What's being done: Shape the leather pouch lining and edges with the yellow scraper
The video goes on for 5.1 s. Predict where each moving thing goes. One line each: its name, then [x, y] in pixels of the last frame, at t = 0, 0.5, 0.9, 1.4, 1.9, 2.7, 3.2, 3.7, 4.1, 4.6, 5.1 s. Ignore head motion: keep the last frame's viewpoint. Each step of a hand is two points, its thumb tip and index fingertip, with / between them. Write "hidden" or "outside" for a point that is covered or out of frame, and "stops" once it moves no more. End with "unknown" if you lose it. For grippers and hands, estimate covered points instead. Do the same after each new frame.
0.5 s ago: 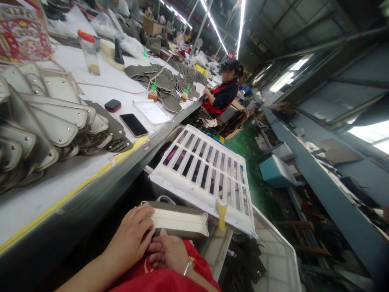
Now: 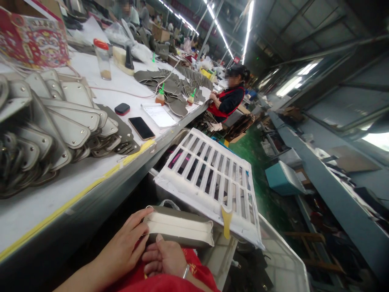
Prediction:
olive leather pouch with cream lining: [179, 227] [181, 229] [183, 235] [180, 234] [178, 233] [190, 235] [191, 236] [190, 243] [182, 242] [187, 243] [192, 245]
yellow scraper: [227, 221] [227, 221] [227, 221] [230, 224] [238, 219] [216, 235] [215, 236] [213, 237] [212, 236] [213, 244] [223, 249]
left hand: [146, 235]/[147, 239] [140, 234]/[153, 226] [143, 244]/[154, 231] unknown

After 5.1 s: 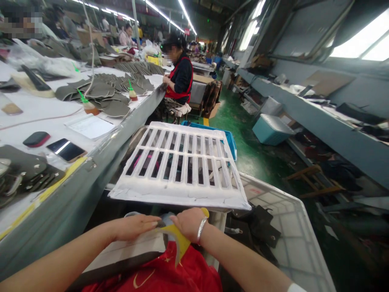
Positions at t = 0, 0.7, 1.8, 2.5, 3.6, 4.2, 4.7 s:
olive leather pouch with cream lining: [119, 253] [118, 251] [109, 252] [104, 251] [100, 251] stops
yellow scraper: [184, 234] [177, 217] [194, 258] [173, 249] [165, 252] [170, 262] [175, 220]
left hand: [160, 224]/[162, 219] [161, 221]/[162, 225] [152, 262]/[159, 217] [145, 253]/[161, 215] [135, 258]/[158, 219] [141, 260]/[153, 220] [138, 262]/[152, 224]
right hand: [170, 216]/[178, 223] [158, 213]/[168, 214] [186, 254]/[187, 256] [169, 251]/[172, 248] [159, 248]/[163, 249] [163, 256]/[169, 254] [168, 212]/[169, 217]

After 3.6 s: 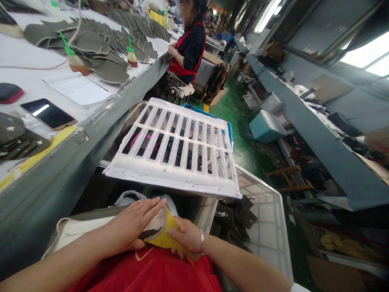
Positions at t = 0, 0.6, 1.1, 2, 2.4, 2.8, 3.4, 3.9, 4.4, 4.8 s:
olive leather pouch with cream lining: [103, 231] [102, 233] [100, 232] [100, 228] [102, 227] [103, 233] [107, 226] [122, 225] [115, 226] [107, 228]
yellow scraper: [170, 234] [177, 243] [186, 206] [174, 180] [162, 181] [125, 203] [80, 200] [69, 205] [79, 208] [94, 211]
left hand: [139, 237]/[164, 203] [146, 240]/[157, 203] [144, 242]/[157, 207] [145, 241]/[156, 204] [149, 242]/[157, 201] [26, 237]/[47, 216] [23, 224]/[75, 205] [65, 240]/[79, 226] unknown
right hand: [165, 230]/[167, 231] [171, 239]/[175, 236] [181, 199]/[178, 202] [163, 178]/[167, 185] [152, 181]/[157, 191] [116, 203]/[124, 202] [46, 204]/[77, 198] [23, 230]/[59, 211] [33, 226]/[67, 212] [59, 213]/[80, 210]

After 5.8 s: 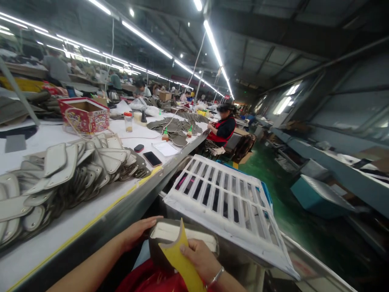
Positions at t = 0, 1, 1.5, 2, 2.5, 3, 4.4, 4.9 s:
olive leather pouch with cream lining: [184, 239] [185, 238] [184, 235] [185, 232] [188, 230] [190, 233] [186, 236] [185, 235]
yellow scraper: [181, 258] [167, 265] [148, 260] [148, 250] [153, 248] [157, 250] [176, 248] [198, 233]
left hand: [158, 219]/[164, 217] [155, 216]/[160, 218] [148, 209]/[163, 212] [148, 210]/[163, 212] [157, 210]/[163, 214] [166, 213]/[165, 217] [155, 222]/[157, 217] unknown
right hand: [179, 245]/[176, 252] [167, 246]/[163, 253] [150, 252]/[146, 259] [153, 241]/[143, 257] [157, 243]/[146, 259] [160, 240]/[149, 253] [182, 238]/[174, 259] [205, 229]/[196, 238]

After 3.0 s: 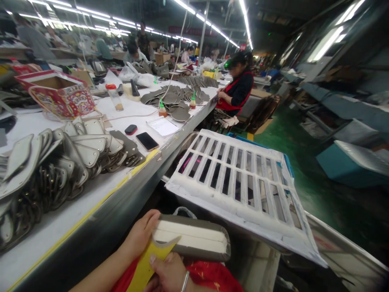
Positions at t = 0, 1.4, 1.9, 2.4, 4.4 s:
olive leather pouch with cream lining: [191, 238] [185, 243] [183, 243] [181, 244] hidden
yellow scraper: [149, 262] [166, 272] [196, 259] [261, 238] hidden
left hand: [159, 214]/[161, 215] [143, 229]/[151, 217] unknown
right hand: [149, 254]/[141, 262] [173, 262]/[166, 283] [205, 259]/[193, 262] [270, 232]/[263, 237] unknown

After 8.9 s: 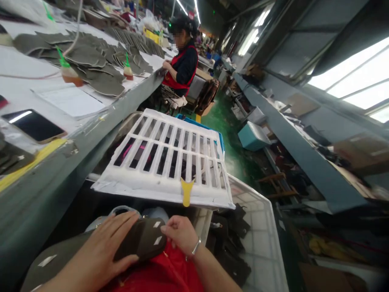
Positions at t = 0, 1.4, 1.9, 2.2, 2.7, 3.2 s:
left hand: [131, 252]/[137, 219] [148, 251]/[156, 220] [150, 249]/[156, 220] [149, 248]/[157, 220] [147, 254]/[158, 220] [150, 254]/[163, 232]

